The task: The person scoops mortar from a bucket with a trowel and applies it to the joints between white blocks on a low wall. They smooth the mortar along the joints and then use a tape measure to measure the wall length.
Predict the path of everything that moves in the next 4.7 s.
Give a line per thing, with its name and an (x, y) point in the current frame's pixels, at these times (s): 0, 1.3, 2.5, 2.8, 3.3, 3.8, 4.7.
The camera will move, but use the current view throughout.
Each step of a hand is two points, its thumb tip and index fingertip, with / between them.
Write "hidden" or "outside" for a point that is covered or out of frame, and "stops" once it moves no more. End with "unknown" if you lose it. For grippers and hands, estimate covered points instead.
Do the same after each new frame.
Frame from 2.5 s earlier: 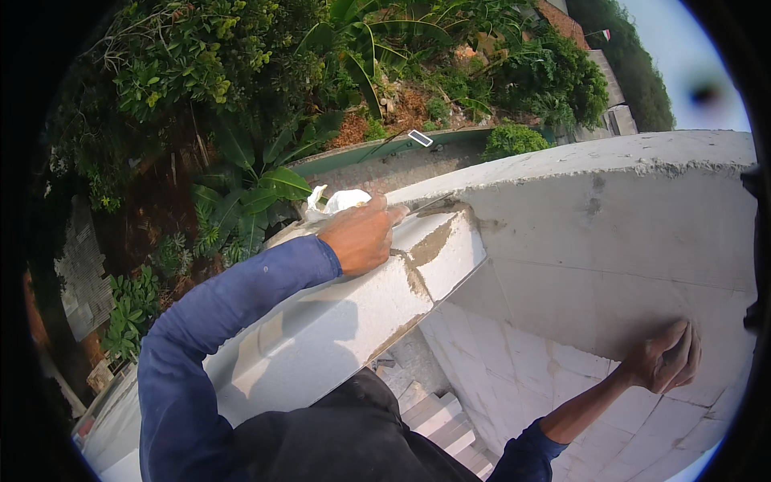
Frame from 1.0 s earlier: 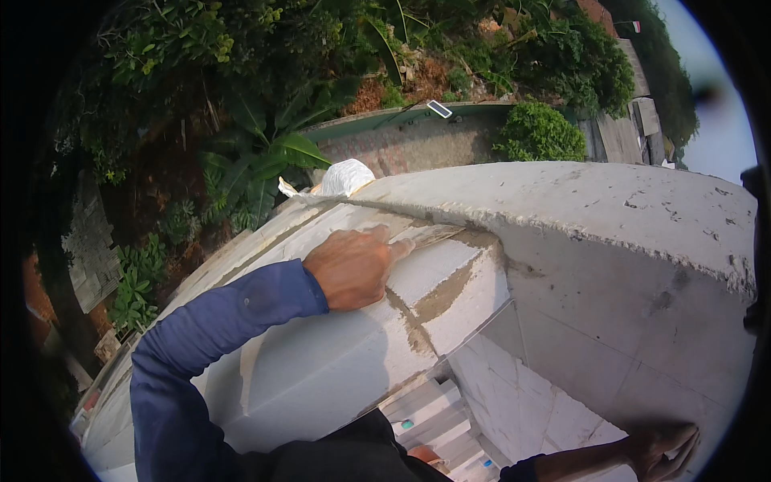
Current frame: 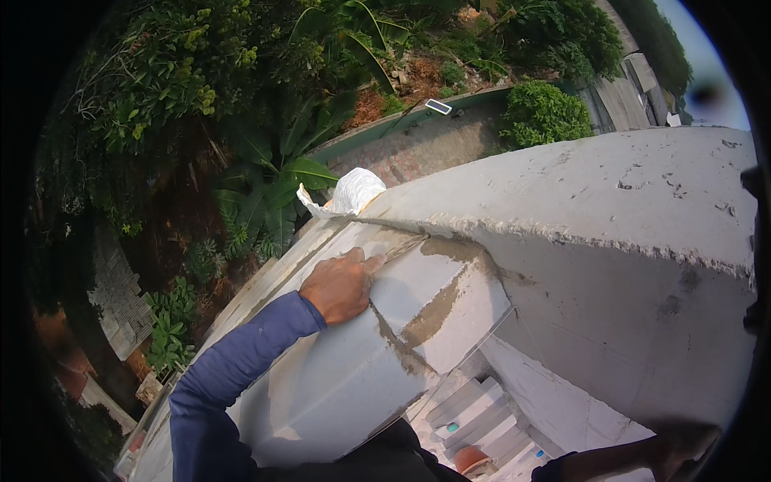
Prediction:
metal scraper trowel: (398, 252) (396, 368) (402, 437) (441, 424) (441, 399) stops
thin white guide string: hidden (536, 332) (536, 332) (536, 332) (536, 332) (521, 299) (522, 317)
left hand: (361, 285)/(377, 259) (433, 460)/(433, 444) (361, 406)/(359, 396) (365, 441)/(359, 433) (504, 307)/(496, 285) (483, 264)/(487, 245) (487, 289)/(484, 270)

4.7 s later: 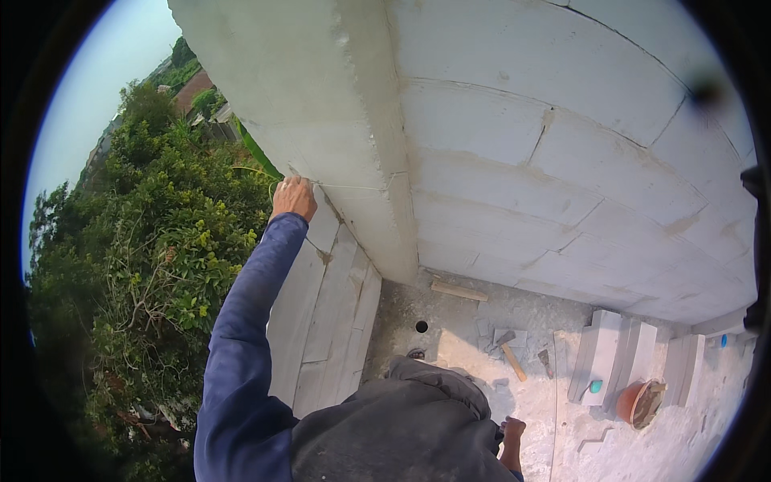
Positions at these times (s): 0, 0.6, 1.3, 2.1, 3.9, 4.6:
thin white guide string: (346, 187) (338, 220) (384, 257) (356, 259) hidden hidden
left hand: (310, 191)/(306, 188) (316, 239)/(311, 247) (354, 316)/(351, 317) (359, 309)/(359, 315) outside outside
right hand: (503, 415)/(503, 417) (508, 380)/(505, 379) (494, 406)/(493, 406) (494, 435)/(494, 435) outside outside

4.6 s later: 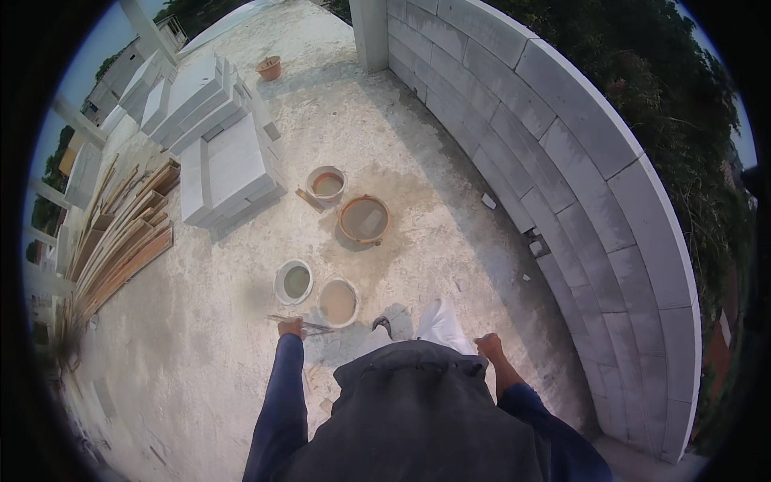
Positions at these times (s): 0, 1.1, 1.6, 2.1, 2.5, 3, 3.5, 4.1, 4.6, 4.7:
left hand: (302, 319)/(303, 320) (396, 223)/(387, 230) (366, 276)/(369, 279) (523, 264)/(526, 266) (503, 276)/(505, 275) (504, 368)/(502, 364) (496, 387)/(495, 382) (523, 431)/(520, 428) (482, 461)/(479, 456) (465, 475)/(463, 469)
right hand: (474, 347)/(479, 346) (520, 137)/(521, 143) (447, 171)/(451, 172) (318, 165)/(322, 166) (426, 277)/(428, 277) (382, 348)/(381, 348) (411, 481)/(410, 480) outside outside outside

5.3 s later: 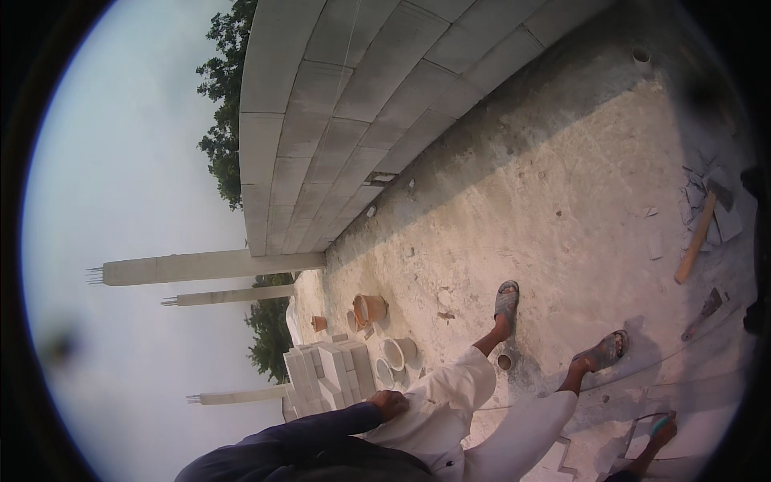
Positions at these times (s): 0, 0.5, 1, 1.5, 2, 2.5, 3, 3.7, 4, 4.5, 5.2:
teal tape measure with yellow blade: (660, 424) (396, 346) (263, 284) (263, 253) (259, 257) (190, 221) (216, 234) (221, 233) (236, 239) (239, 234) (228, 243)
left hand: (406, 407)/(406, 403) (379, 341)/(404, 349) (264, 285)/(275, 273) (267, 261)/(277, 256) (270, 282)/(273, 281) (302, 321)/(304, 320) (275, 265)/(278, 266) (250, 247)/(251, 247) (266, 246)/(268, 244) (289, 265)/(291, 264) (296, 274)/(298, 273)
right hand: (665, 411)/(676, 411) (390, 354)/(409, 330) (254, 277)/(272, 272) (261, 256)/(271, 256) (255, 260)/(263, 257) (193, 217)/(192, 221) (221, 234)/(221, 234) (227, 249)/(226, 247) (216, 247)/(215, 245) (208, 246)/(207, 244) (214, 239)/(213, 238)

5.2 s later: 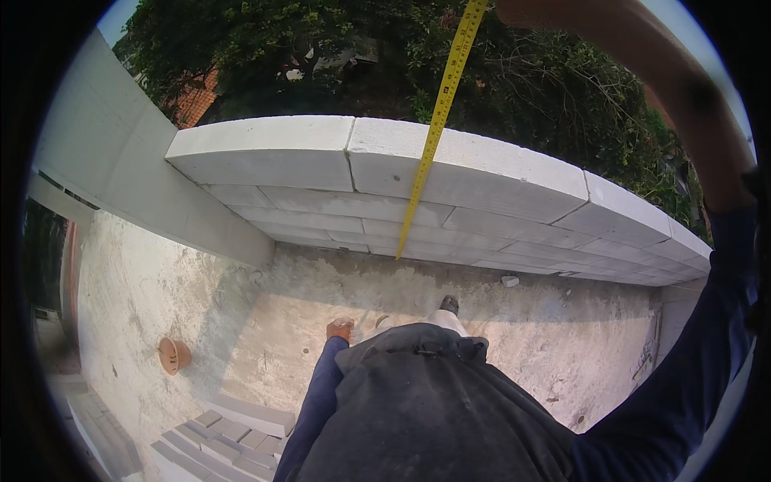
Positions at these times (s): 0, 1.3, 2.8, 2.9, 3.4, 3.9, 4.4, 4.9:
teal tape measure with yellow blade: (443, 102) (566, 144) (547, 314) (547, 312) (528, 281) (521, 227) (489, 145) (449, 134)
left hand: (350, 323)/(351, 322) (372, 171)/(362, 151) (362, 167)/(348, 153) (348, 166)/(333, 154) (218, 189)/(214, 191) (201, 167)/(208, 166) (242, 134)/(250, 140) (227, 130)/(235, 135)
right hand: (555, 40)/(558, 34) (549, 181)/(550, 167) (545, 304)/(537, 301) (544, 302)/(535, 299) (531, 278)/(522, 271) (530, 237)/(523, 228) (492, 156)/(485, 149) (466, 156)/(459, 143)

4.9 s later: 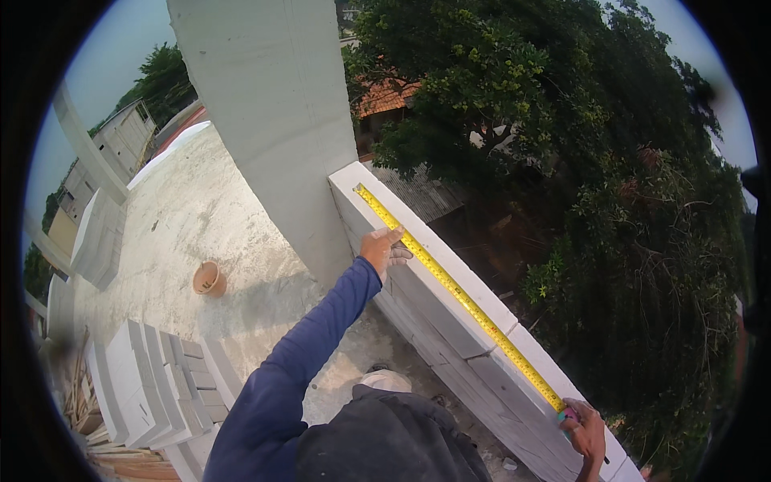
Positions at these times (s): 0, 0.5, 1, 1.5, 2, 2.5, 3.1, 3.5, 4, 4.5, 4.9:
teal tape measure with yellow blade: (567, 417) (426, 437) (389, 458) outside outside outside outside outside outside outside outside
left hand: (407, 230)/(410, 238) (426, 412)/(420, 409) (398, 427)/(396, 420) outside outside outside outside unknown
right hand: (563, 426)/(568, 403) (426, 433)/(443, 415) (396, 454)/(403, 445) outside outside outside outside outside outside unknown

